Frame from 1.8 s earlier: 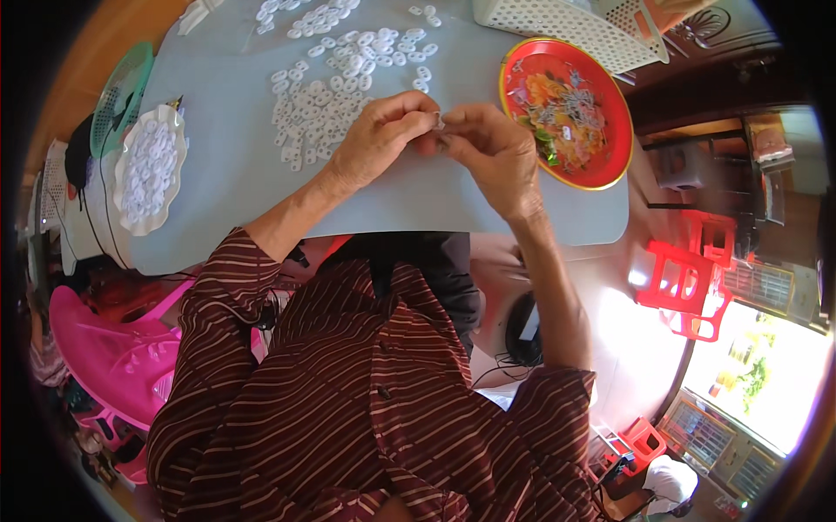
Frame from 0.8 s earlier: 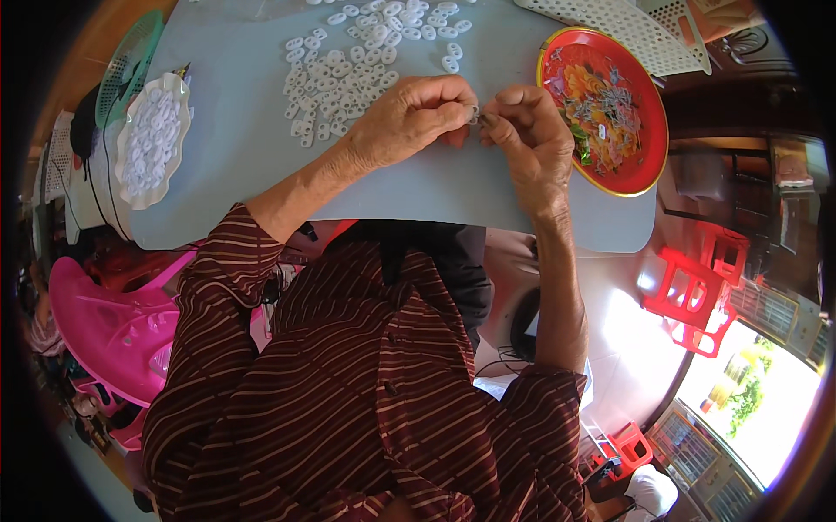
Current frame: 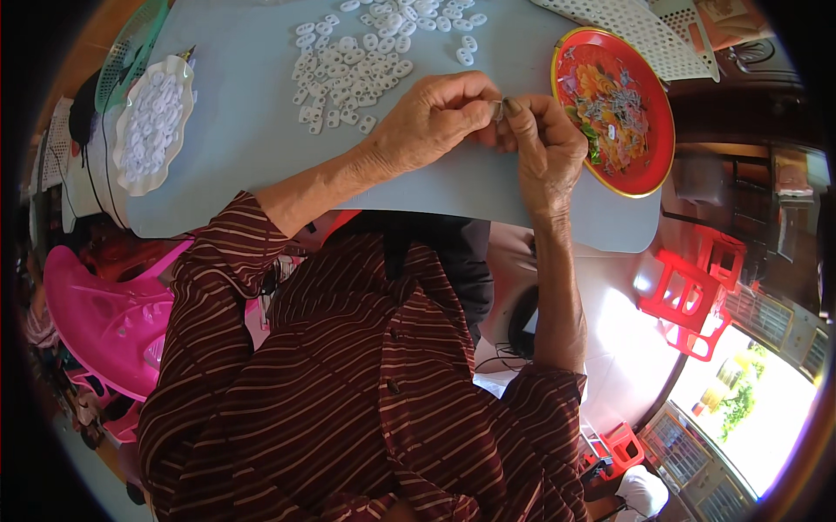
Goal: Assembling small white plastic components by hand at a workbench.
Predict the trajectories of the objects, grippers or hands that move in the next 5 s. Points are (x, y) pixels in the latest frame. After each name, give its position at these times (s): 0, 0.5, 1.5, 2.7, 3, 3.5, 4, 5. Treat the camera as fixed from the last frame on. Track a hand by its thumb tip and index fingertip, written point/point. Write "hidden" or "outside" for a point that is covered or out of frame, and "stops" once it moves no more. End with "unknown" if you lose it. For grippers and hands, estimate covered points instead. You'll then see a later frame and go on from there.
white plastic base plate with holes: (498, 110) (497, 98) (498, 108) (502, 99) (509, 103) (512, 101) (511, 96) (491, 106)
white oval plastic cap: (465, 56) (465, 56) (465, 56) (494, 95) (502, 96) (498, 95) (497, 81) (499, 94)
left hand: (493, 107)/(498, 116) (486, 96)/(491, 107) (477, 111)/(479, 108) (478, 103)/(522, 65) (492, 102)/(514, 61) (494, 95)/(490, 87) (487, 76)/(493, 92) (499, 91)/(473, 98)
right hand: (507, 103)/(504, 111) (519, 98)/(507, 102) (501, 108)/(500, 110) (518, 100)/(506, 97) (522, 98)/(508, 95) (526, 98)/(513, 94) (513, 104)/(511, 92) (492, 109)/(502, 81)

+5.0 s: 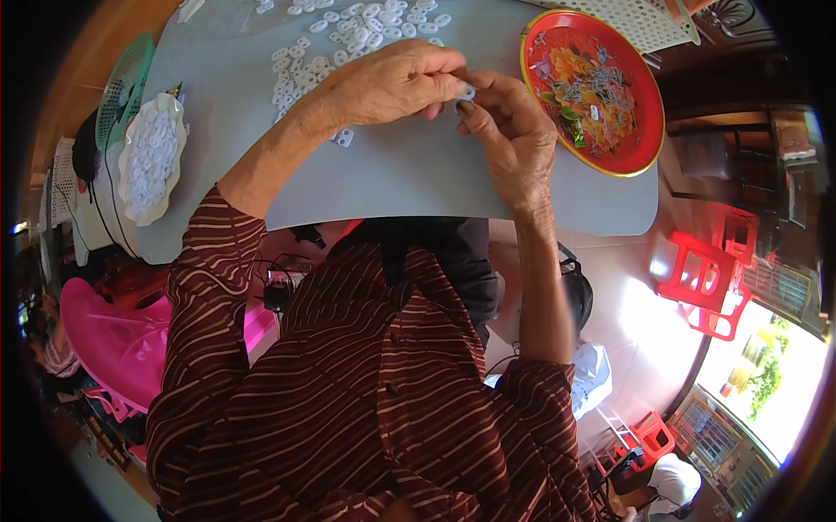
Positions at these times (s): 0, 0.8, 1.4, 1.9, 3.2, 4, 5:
white plastic base plate with holes: (461, 104) (461, 100) (461, 109) (500, 54) hidden hidden hidden
white oval plastic cap: (466, 91) (464, 88) (462, 105) (500, 50) hidden hidden hidden
left hand: (466, 88)/(444, 99) (459, 91)/(447, 91) (442, 110)/(441, 108) (455, 86)/(445, 118) (434, 69)/(435, 112) (368, 21)/(371, 43) (370, 97)/(385, 76)
right hand: (462, 106)/(470, 78) (455, 110)/(467, 79) (452, 122)/(464, 101) (510, 64)/(509, 53) (558, 70)/(556, 66) (516, 71)/(522, 70) (472, 120)/(469, 105)

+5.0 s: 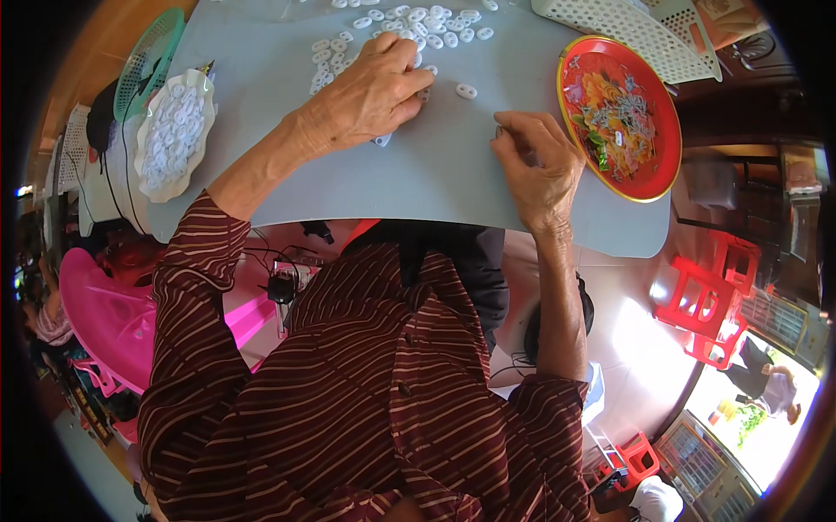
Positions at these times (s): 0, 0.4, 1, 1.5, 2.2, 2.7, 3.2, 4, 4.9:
white plastic base plate with holes: hidden (448, 81) (500, 125) (496, 124) (496, 129) (497, 127) (493, 118) hidden (500, 116)
white oval plastic cap: (466, 91) (466, 91) (466, 91) (466, 91) (466, 91) (466, 91) (466, 91) (466, 91) (503, 94)
left hand: (408, 99)/(425, 81) (443, 87)/(439, 81) (501, 121)/(494, 125) (496, 119)/(486, 128) (497, 125)/(490, 134) (493, 135)/(484, 138) (489, 126)/(489, 137) (461, 61)/(466, 55) (493, 89)/(494, 107)
right hand: (506, 134)/(505, 119) (515, 134)/(513, 125) (520, 120)/(521, 111) (512, 125)/(518, 109) (506, 126)/(516, 107) (508, 121)/(508, 132) (516, 115)/(508, 123) (520, 113)/(512, 117) (508, 117)/(510, 108)

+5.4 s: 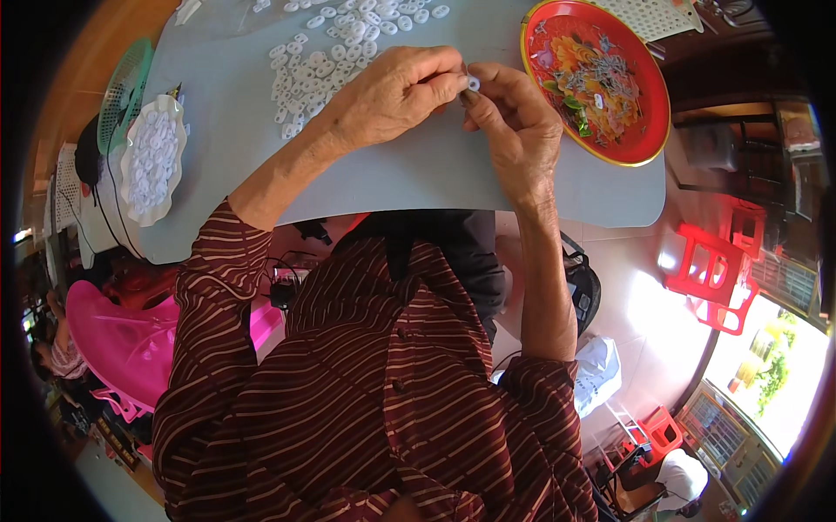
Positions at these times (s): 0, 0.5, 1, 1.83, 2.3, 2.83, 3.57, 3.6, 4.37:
white oval plastic cap: (470, 84) (464, 81) (463, 90) (468, 100) (469, 97) (470, 101) hidden hidden hidden
white plastic base plate with holes: hidden hidden hidden hidden hidden hidden (355, 155) (355, 155) (437, 82)
left hand: (464, 80)/(446, 92) (456, 70)/(445, 81) (457, 80)/(449, 85) (458, 80)/(453, 107) (456, 83)/(457, 102) (461, 86)/(452, 108) (454, 194)/(442, 194) (452, 209)/(439, 205) (416, 106)/(417, 133)
right hand: (470, 95)/(475, 72) (453, 104)/(466, 71) (449, 108)/(462, 82) (461, 110)/(470, 95) (458, 107)/(468, 91) (462, 110)/(471, 95) (472, 6)/outside (419, 56)/(412, 43) (442, 91)/(450, 85)

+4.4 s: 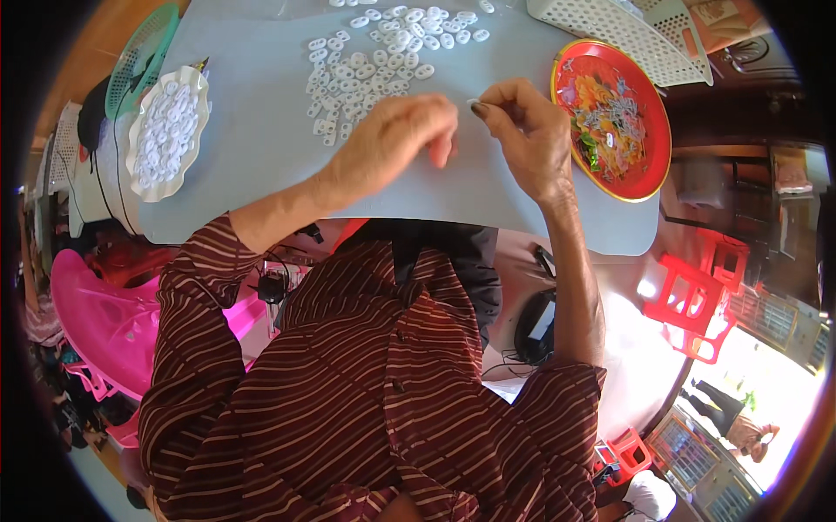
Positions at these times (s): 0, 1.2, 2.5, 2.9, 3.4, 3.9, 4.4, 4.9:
white plastic base plate with holes: (474, 103) (481, 116) (481, 129) (483, 128) (479, 118) stops
small metal pin: hidden hidden hidden hidden (497, 116) (480, 110) (485, 103) hidden
left hand: (459, 125)/(452, 149) (476, 115)/(481, 127) (480, 131)/(475, 137) (480, 128)/(474, 137) (475, 116)/(475, 130) (472, 108)/(476, 121) stops
right hand: (476, 112)/(485, 108) (541, 97)/(539, 96) (577, 80)/(572, 78) (582, 80)/(586, 82) (506, 119)/(500, 115) (492, 100)/(484, 100) (499, 102)/(501, 89) (493, 103)/(491, 100)

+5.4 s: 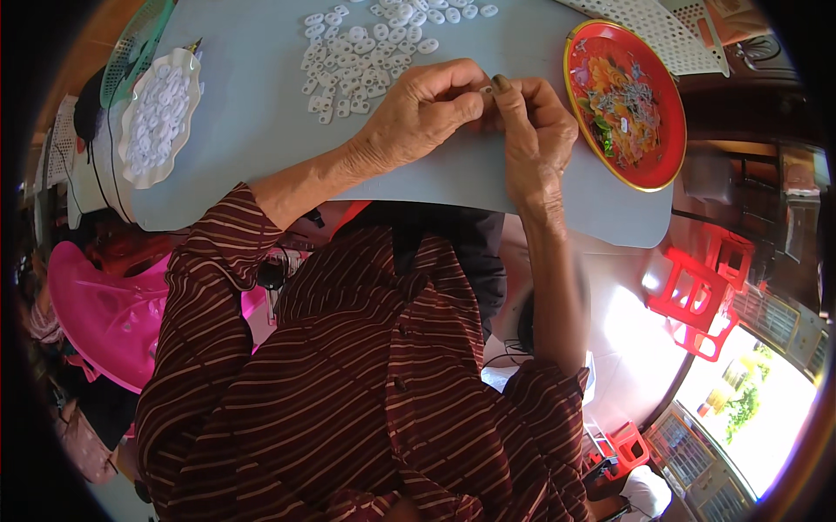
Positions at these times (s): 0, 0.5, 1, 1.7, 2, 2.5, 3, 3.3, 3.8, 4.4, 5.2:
white plastic base plate with holes: (487, 91) (488, 94) (495, 94) (491, 91) (504, 87) (512, 83) (503, 88) (500, 90) (507, 71) (450, 45) (501, 88)
white oval plastic cap: (427, 46) (427, 46) (427, 46) (427, 46) (490, 87) (502, 72) (514, 66) (512, 70) (525, 69) (462, 47) (513, 73)
left hand: (485, 103)/(483, 108) (482, 100)/(486, 108) (478, 92)/(476, 95) (439, 71)/(444, 59) (470, 95)/(474, 80) (483, 58)/(492, 59) (499, 51)/(503, 56) (499, 55)/(503, 59) (495, 48)/(496, 49) (411, 27)/(420, 22) (493, 69)/(485, 79)
right hand: (500, 80)/(494, 94) (502, 84)/(495, 95) (506, 87)/(497, 94) (497, 92)/(492, 89) (510, 83)/(499, 82) (525, 85)/(516, 77) (508, 88)/(519, 70) (503, 90)/(518, 66) (504, 84)/(516, 66) (480, 78)/(500, 71) (506, 95)/(514, 73)

